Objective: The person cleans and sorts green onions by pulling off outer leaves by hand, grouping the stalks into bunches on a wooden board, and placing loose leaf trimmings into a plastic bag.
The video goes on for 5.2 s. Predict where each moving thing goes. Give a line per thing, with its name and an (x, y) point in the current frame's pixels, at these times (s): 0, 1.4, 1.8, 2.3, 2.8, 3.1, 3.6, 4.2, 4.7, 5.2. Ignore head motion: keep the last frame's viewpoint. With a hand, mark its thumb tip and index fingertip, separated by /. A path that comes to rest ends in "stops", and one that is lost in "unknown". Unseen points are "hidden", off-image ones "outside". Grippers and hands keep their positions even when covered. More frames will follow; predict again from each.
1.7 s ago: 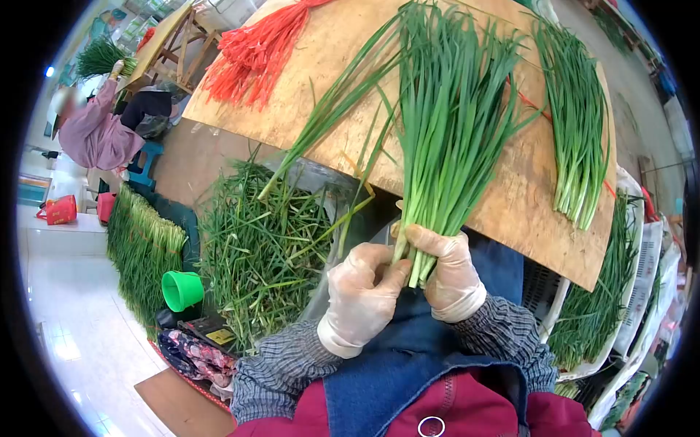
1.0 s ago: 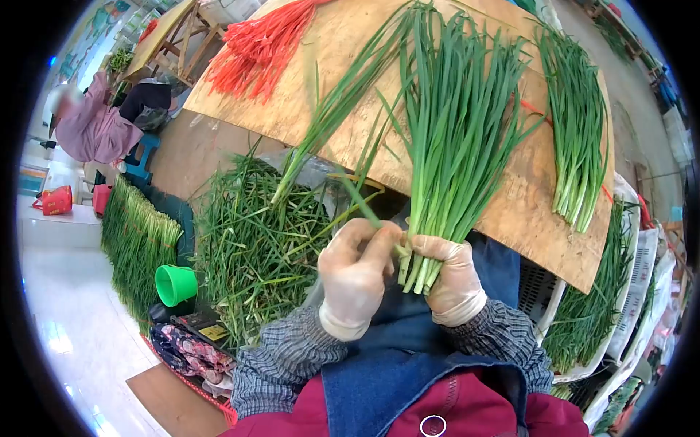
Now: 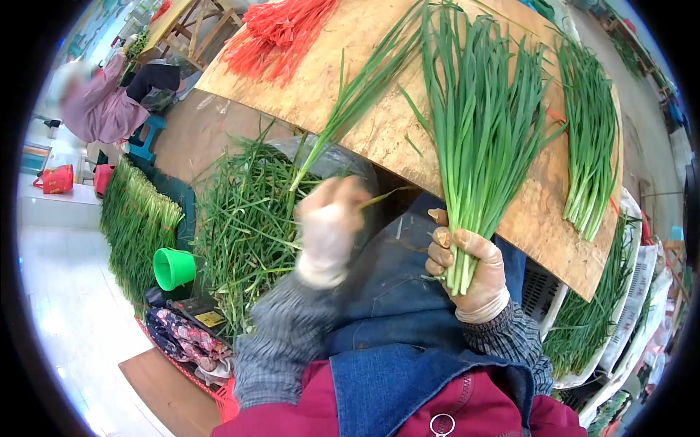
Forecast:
large bunch of green onions: (479, 147) (480, 144) (480, 148) (482, 147) (481, 151) (493, 149) (428, 133) (403, 176) (558, 14) (565, 33)
single green onion stalk: (352, 104) (434, 165) (434, 167) (436, 168) hidden hidden hidden hidden hidden hidden
green outer leaf: hidden (409, 199) (359, 262) hidden hidden hidden hidden hidden hidden hidden
left hand: (350, 181)/(358, 195) (407, 239)/(405, 244) (316, 236)/(312, 218) (311, 240)/(299, 214) (431, 262)/(436, 255) (354, 228)/(361, 204) (450, 231)/(436, 187) (397, 266)/(397, 225) (571, 158)/outside (557, 124)/(531, 43)
right hand: (463, 235)/(438, 214) (441, 221)/(432, 218) (438, 221)/(430, 211) (440, 218)/(431, 212) (445, 231)/(440, 221) (463, 236)/(456, 224) (359, 301)/(361, 275) (436, 213)/(416, 198) unknown

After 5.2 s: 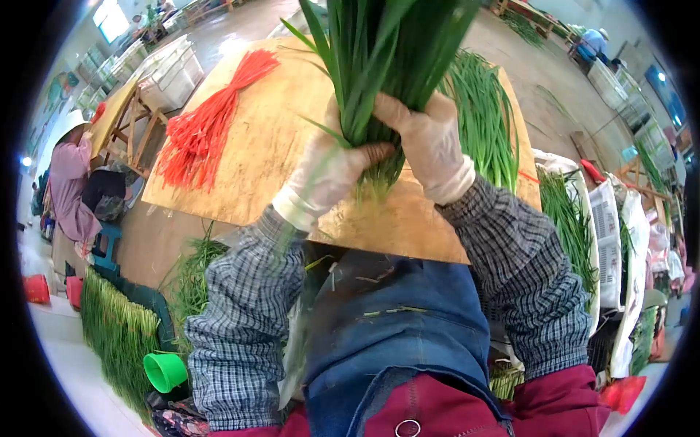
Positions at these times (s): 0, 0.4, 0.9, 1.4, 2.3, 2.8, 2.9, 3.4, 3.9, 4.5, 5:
large bunch of green onions: (388, 71) (486, 114) (475, 136) (467, 124) stops
white crate of green onions: (567, 229) (567, 229) (567, 229) (567, 229) (576, 260) (564, 282) (556, 276) (554, 274) (549, 278) stops
pile of leaf trimmings: (199, 279) (199, 279) (199, 279) (199, 279) (199, 279) (199, 279) (199, 279) (199, 279) (199, 279) (199, 279) (222, 324)
left hand: (395, 155)/(365, 96) (515, 86)/(498, 98) (481, 124)/(461, 123) (440, 129)/(433, 131) (382, 301)/(385, 287) (383, 288)/(385, 270) (379, 278)/(377, 259) (393, 293)/(396, 266) (342, 298)/(337, 295) (285, 294)/(293, 287) (214, 321)/(197, 316)
right hand: (371, 96)/(369, 79) (480, 45)/(469, 49) (481, 106)/(490, 115) (478, 110)/(504, 101) (540, 316)/(539, 309) (515, 346)/(508, 349) (508, 342)/(501, 346) (520, 339)/(514, 350) (441, 317)/(456, 292) (393, 282)/(393, 276) (401, 306)/(399, 289)

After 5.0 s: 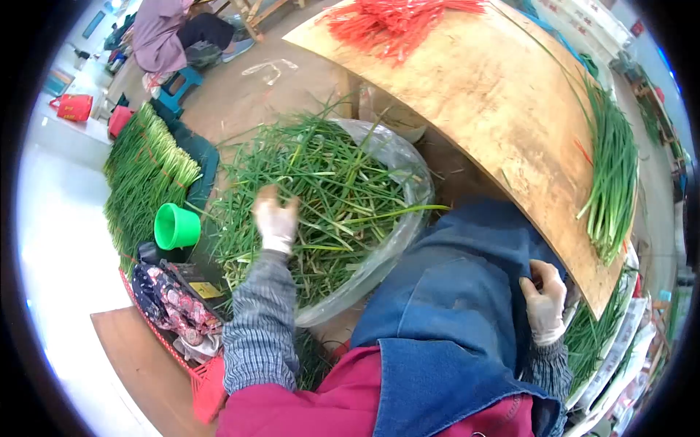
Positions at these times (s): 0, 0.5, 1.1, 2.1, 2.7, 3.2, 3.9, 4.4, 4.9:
clear plastic bag: (399, 208) (399, 208) (374, 145) (355, 149) (352, 146) (361, 160) (372, 179) (389, 160) (481, 195)
pile of leaf trimmings: (312, 208) (309, 218) (319, 199) (278, 207) (300, 209) (268, 229) (329, 214) (306, 209) (451, 212)
left hand: (296, 200)/(278, 186) (215, 236)/(222, 256) (297, 134)/(269, 154) (351, 160)/(342, 149) (362, 206)/(358, 181) (359, 152)/(352, 139) (324, 169)/(315, 161) (378, 226)/(381, 204) (482, 170)/(485, 166)
right hand: (524, 282)/(531, 266) (423, 177)/(429, 153) (353, 123)/(371, 105) (362, 158)/(358, 150) (380, 139)/(377, 135) (388, 146)/(385, 138) (394, 160)/(397, 147) (415, 192)/(438, 157) (560, 279)/(567, 270)

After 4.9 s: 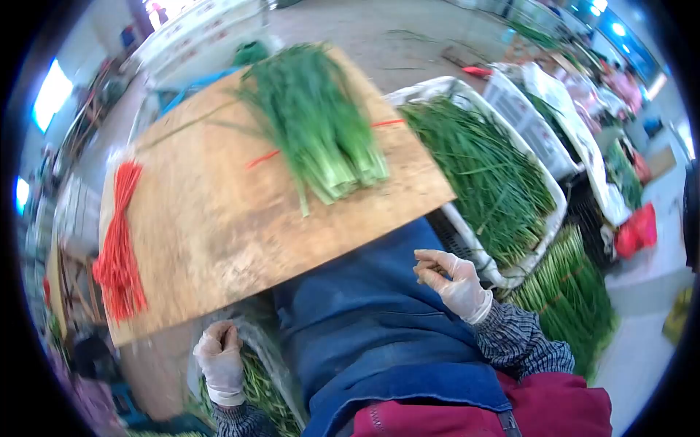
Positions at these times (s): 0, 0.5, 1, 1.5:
white crate of green onions: (481, 180) (478, 171) (466, 174) (452, 194)
left hand: (237, 331)/(235, 326) (402, 217)/(407, 205) (446, 254)/(451, 241) (479, 263)/(482, 249)
right hand: (422, 275)/(419, 255) (510, 277)/(507, 285) (513, 277)/(509, 282) (506, 298)/(506, 305)

